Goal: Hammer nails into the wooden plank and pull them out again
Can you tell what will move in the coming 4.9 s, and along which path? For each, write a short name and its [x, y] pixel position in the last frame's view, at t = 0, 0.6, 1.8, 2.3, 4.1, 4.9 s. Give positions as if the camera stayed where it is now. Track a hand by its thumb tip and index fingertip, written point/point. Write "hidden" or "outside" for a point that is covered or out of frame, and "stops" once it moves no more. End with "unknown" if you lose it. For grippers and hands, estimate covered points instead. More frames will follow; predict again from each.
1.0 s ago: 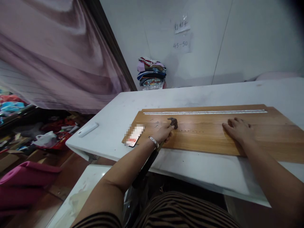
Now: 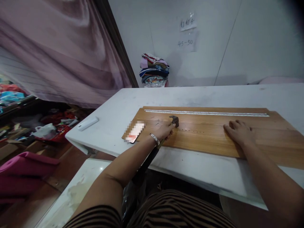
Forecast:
claw hammer with black and yellow handle: [159, 146] [158, 146] [171, 142] [199, 138] [219, 135] [218, 135]
left hand: [175, 124]/[175, 128] [175, 124]/[175, 128] [180, 114]/[181, 120] [196, 113]/[192, 114] [163, 123]/[165, 124] [159, 123]/[161, 124]
right hand: [226, 124]/[228, 128] [226, 124]/[228, 129] [222, 121]/[219, 120] [186, 126]/[187, 118] [206, 125]/[210, 125] [206, 125]/[210, 124]

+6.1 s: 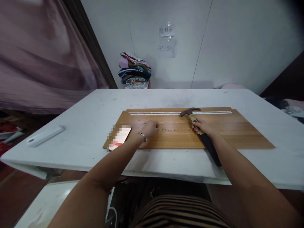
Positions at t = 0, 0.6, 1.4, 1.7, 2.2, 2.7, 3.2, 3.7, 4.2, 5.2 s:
small metal nail: hidden [158, 126] [164, 122] [165, 124] [168, 125] [170, 127] stops
left hand: [156, 129]/[157, 131] [160, 129]/[159, 128] [164, 121]/[164, 124] [167, 120]/[164, 126] [169, 124]/[168, 128] [167, 126]/[169, 128] [168, 127]/[169, 129] [168, 127]/[170, 130] [169, 128]/[170, 130] [168, 129]/[170, 131]

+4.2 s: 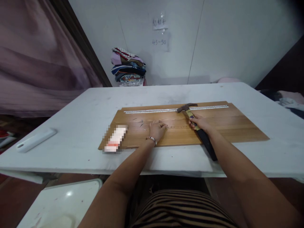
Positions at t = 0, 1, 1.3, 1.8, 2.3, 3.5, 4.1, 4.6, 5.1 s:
claw hammer with black and yellow handle: [198, 128] [198, 128] [198, 128] [197, 128] [198, 128] [192, 132] stops
left hand: [165, 125]/[167, 127] [165, 127]/[167, 128] [165, 127]/[167, 128] [155, 122]/[158, 119] [156, 122]/[158, 124] stops
right hand: [188, 120]/[189, 117] [187, 120]/[190, 118] [187, 120]/[190, 118] [188, 120]/[190, 117] [188, 121]/[190, 117] [181, 130]/[173, 118] stops

